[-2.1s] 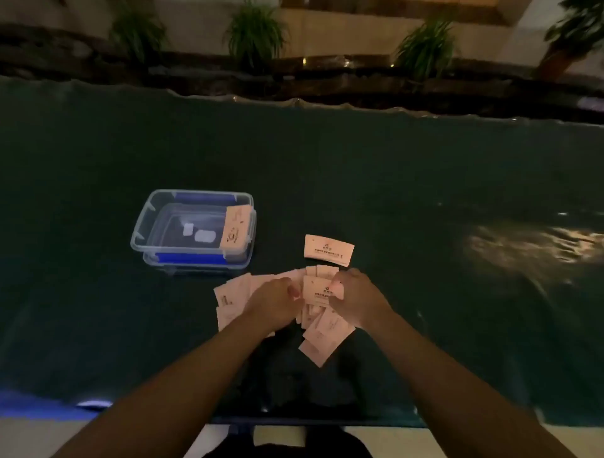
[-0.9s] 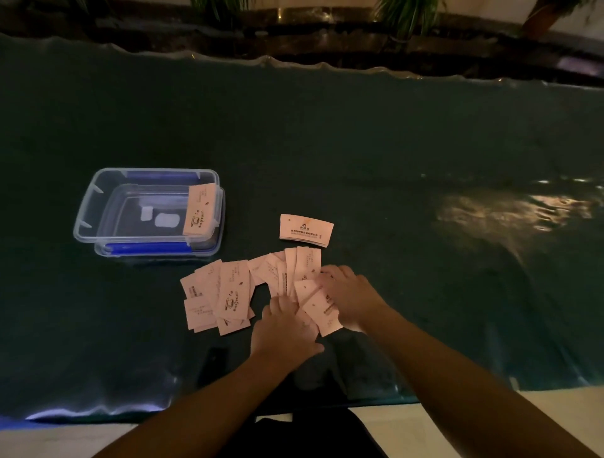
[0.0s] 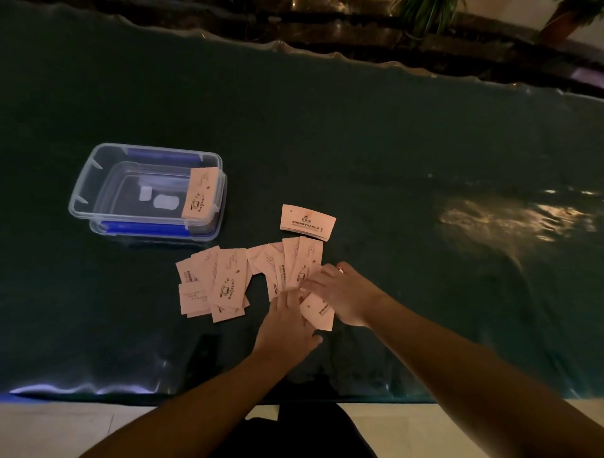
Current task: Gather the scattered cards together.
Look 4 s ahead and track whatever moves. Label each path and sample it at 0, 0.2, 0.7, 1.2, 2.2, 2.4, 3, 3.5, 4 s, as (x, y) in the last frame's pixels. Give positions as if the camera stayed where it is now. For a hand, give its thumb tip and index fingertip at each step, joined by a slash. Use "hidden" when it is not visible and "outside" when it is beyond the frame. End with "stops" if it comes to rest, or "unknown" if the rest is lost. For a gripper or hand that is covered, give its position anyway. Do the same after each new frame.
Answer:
bunch of pink printed cards: (313, 304) (317, 306) (327, 302) (314, 274) (326, 276) (318, 280) (287, 274) (286, 277) (324, 295)
left hand: (324, 334)/(300, 289) (323, 333)/(305, 290) (297, 310)/(287, 289) (308, 288)/(294, 263) (296, 301)/(284, 276) (311, 302)/(305, 289) (285, 282)/(273, 273) (285, 285)/(276, 268) (305, 309)/(292, 284)
right hand: (335, 304)/(300, 280) (334, 310)/(312, 284) (345, 331)/(345, 297) (311, 270)/(325, 265) (336, 274)/(333, 279) (325, 275)/(320, 278) (293, 279)/(295, 272) (286, 289)/(289, 286) (320, 294)/(323, 284)

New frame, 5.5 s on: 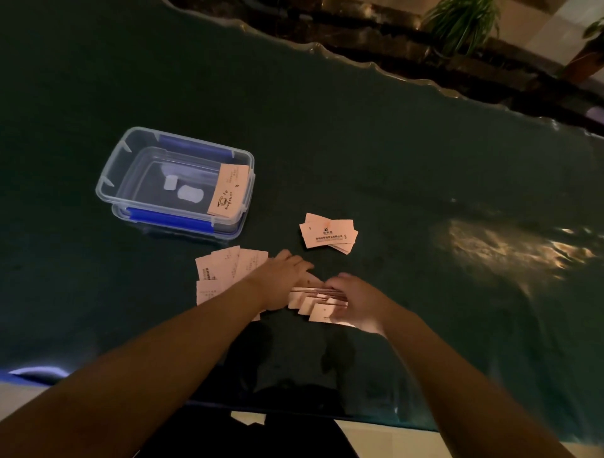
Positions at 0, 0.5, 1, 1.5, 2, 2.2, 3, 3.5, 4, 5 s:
bunch of pink printed cards: (319, 301) (308, 301) (306, 287) (266, 280) (265, 281) (267, 284) (274, 286) (253, 280) (254, 276) (253, 289)
left hand: (295, 296)/(311, 264) (247, 275)/(244, 248) (244, 295)/(235, 278) (240, 288)/(234, 277) (250, 294)/(253, 272) (254, 295)/(262, 280) (255, 299)/(254, 284) (215, 295)/(200, 284) (220, 270)/(196, 259) (255, 276)/(237, 258)
right hand: (332, 321)/(321, 295) (305, 321)/(314, 279) (297, 281)/(300, 272) (260, 270)/(269, 262) (252, 278)/(264, 265) (255, 282)/(266, 267) (265, 285)/(271, 268) (243, 289)/(251, 259) (247, 272)/(265, 252) (253, 278)/(253, 259)

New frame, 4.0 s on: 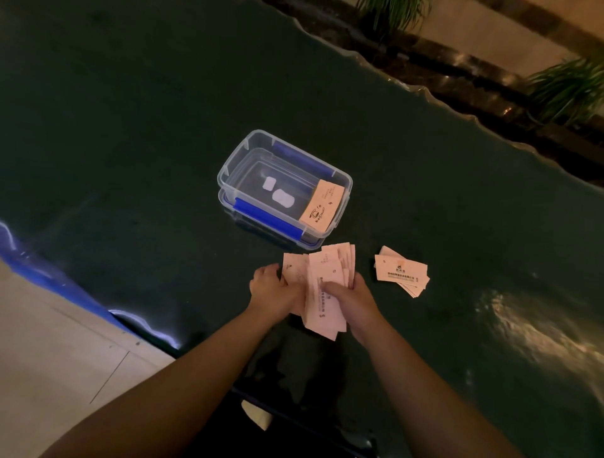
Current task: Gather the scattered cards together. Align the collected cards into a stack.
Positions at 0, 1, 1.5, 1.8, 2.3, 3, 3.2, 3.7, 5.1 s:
bunch of pink printed cards: (325, 291) (323, 304) (378, 299) (407, 305) (423, 272) (408, 270) (408, 271) (412, 279) (397, 289)
left hand: (299, 277)/(276, 259) (331, 293)/(315, 270) (381, 290)/(380, 280) (413, 307)/(397, 286) (423, 264)/(405, 262) (406, 261)/(391, 259) (406, 264)/(390, 261) (415, 273)/(402, 258) (401, 323)/(391, 251)
right hand: (320, 285)/(337, 271) (328, 294)/(328, 275) (421, 310)/(401, 304) (431, 323)/(430, 309) (441, 274)/(446, 270) (425, 269)/(432, 271) (424, 269)/(430, 273) (425, 295)/(421, 288) (388, 322)/(423, 261)

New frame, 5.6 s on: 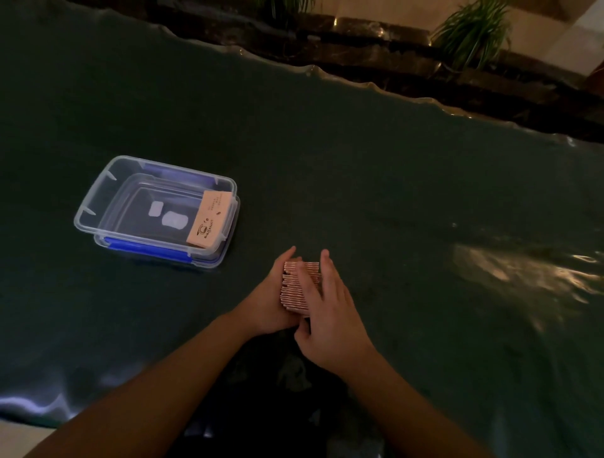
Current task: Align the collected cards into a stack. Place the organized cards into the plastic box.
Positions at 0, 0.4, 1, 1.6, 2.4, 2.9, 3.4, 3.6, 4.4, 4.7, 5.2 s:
bunch of pink printed cards: (300, 287) (303, 288) (304, 273) (306, 283) (305, 286) (303, 285) (302, 286) (302, 290) (290, 306) (262, 293) (149, 221)
left hand: (312, 325)/(291, 248) (309, 319)/(305, 269) (304, 299)/(291, 248) (290, 311)/(290, 259) (291, 310)/(280, 252) (290, 308)/(279, 251) (288, 309)/(280, 247) (287, 312)/(280, 254) (271, 340)/(268, 283) (236, 330)/(233, 268) (139, 244)/(152, 212)
right hand: (302, 323)/(300, 264) (302, 321)/(314, 257) (308, 319)/(316, 282) (318, 317)/(340, 257) (315, 313)/(340, 264) (316, 309)/(333, 263) (313, 315)/(331, 257) (314, 314)/(335, 260) (308, 342)/(311, 286) (274, 339)/(282, 278) (132, 269)/(164, 241)

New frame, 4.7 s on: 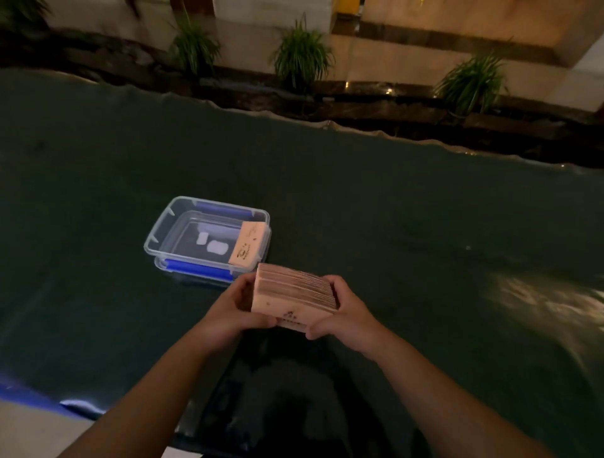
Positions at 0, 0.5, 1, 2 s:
bunch of pink printed cards: (293, 297) (207, 239) (204, 226) (213, 232)
left hand: (274, 324)/(269, 278) (202, 254)/(208, 234) (204, 226)/(209, 223) (220, 230)/(219, 232)
right hand: (305, 337)/(310, 287) (193, 275)/(215, 257) (192, 252)/(216, 245) (200, 265)/(208, 237)

